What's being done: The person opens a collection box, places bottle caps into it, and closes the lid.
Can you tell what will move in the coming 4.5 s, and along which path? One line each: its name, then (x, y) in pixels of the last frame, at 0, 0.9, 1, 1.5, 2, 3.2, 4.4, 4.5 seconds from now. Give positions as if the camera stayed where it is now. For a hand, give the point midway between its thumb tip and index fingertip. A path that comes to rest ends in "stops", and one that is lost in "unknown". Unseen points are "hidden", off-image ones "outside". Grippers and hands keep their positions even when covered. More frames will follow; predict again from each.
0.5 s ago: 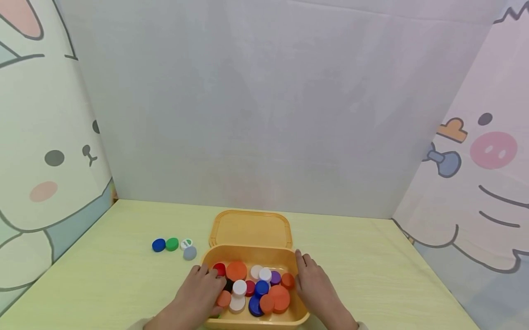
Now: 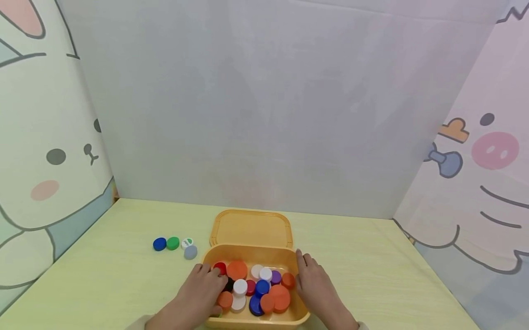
pale gray-blue bottle cap: (191, 252) (191, 252) (191, 252) (191, 252) (191, 251) (192, 246) (210, 243) (214, 245)
left hand: (222, 306) (199, 251) (196, 250) (186, 255) (185, 258) (186, 253) (209, 249) (211, 250)

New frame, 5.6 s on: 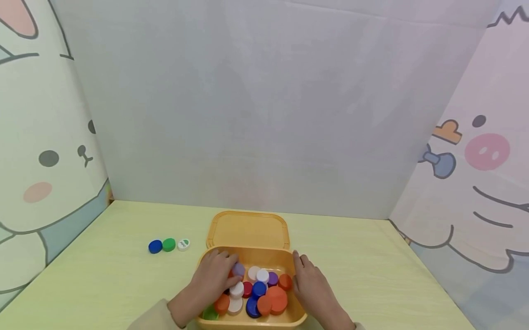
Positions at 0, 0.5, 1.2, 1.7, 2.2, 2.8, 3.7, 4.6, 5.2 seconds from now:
white bottle cap with green logo: (184, 244) (184, 244) (184, 244) (184, 244) (184, 244) (184, 244) (184, 244) (199, 238) (234, 258)
left hand: (238, 277) (236, 277) (214, 251) (188, 246) (179, 249) (178, 249) (178, 250) (196, 243) (231, 265)

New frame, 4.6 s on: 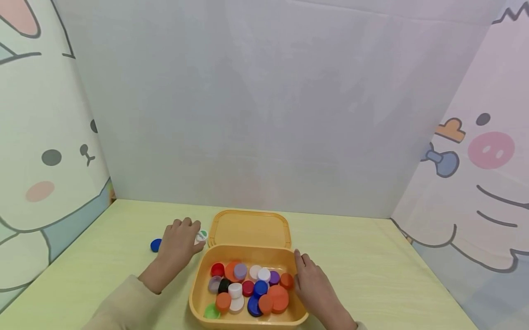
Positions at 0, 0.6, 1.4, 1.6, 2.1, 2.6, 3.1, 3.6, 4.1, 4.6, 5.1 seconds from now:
white bottle cap with green logo: (201, 237) (235, 256) (246, 283) (247, 284) (247, 288) stops
left hand: (198, 242) (232, 264) (245, 291) (245, 292) (243, 292) (244, 287) (224, 262) (188, 242) (172, 243) (163, 246) (163, 248)

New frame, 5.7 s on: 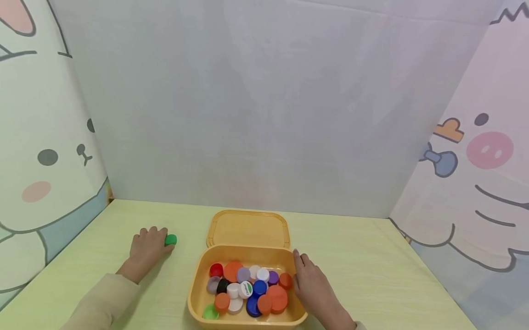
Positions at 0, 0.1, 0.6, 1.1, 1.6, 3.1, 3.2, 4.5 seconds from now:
green bottle cap: (170, 240) (171, 240) (179, 235) (199, 235) (225, 256) (230, 273) stops
left hand: (164, 248) (164, 247) (172, 242) (193, 242) (221, 264) (222, 267) (220, 264) (148, 247)

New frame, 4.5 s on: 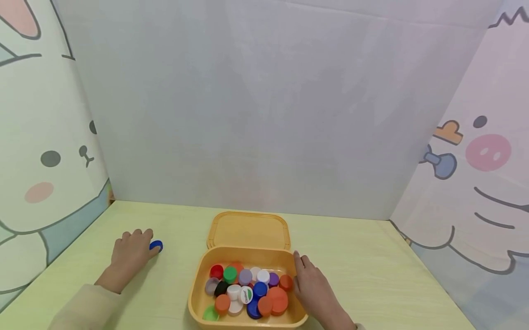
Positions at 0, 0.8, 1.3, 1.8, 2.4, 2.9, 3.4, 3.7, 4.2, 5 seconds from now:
dark blue bottle cap: (156, 247) (156, 246) (160, 243) (183, 235) (224, 261) (234, 284) (233, 291) stops
left hand: (149, 248) (149, 252) (153, 248) (177, 241) (220, 268) (233, 292) (232, 299) (232, 299) (228, 264) (207, 229)

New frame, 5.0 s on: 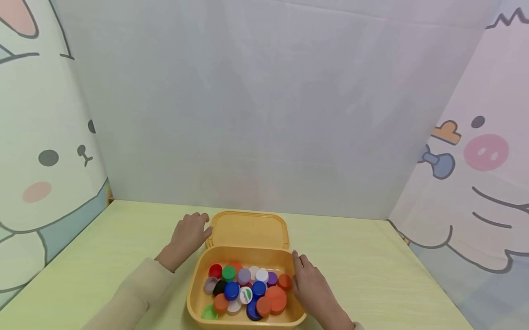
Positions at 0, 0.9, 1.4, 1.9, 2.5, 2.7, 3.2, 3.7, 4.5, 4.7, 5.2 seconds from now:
yellow plastic box lid: (248, 232) (248, 232) (248, 232) (248, 232) (249, 229) (248, 228) (247, 226) (245, 221) (246, 212) (249, 209) (254, 210)
left hand: (206, 228) (202, 237) (203, 236) (203, 235) (202, 231) (202, 229) (201, 226) (204, 222) (202, 214) stops
right hand: (294, 268) (294, 268) (294, 268) (294, 268) (294, 268) (294, 268) (295, 268) (295, 267) (297, 247) (299, 234) (300, 211)

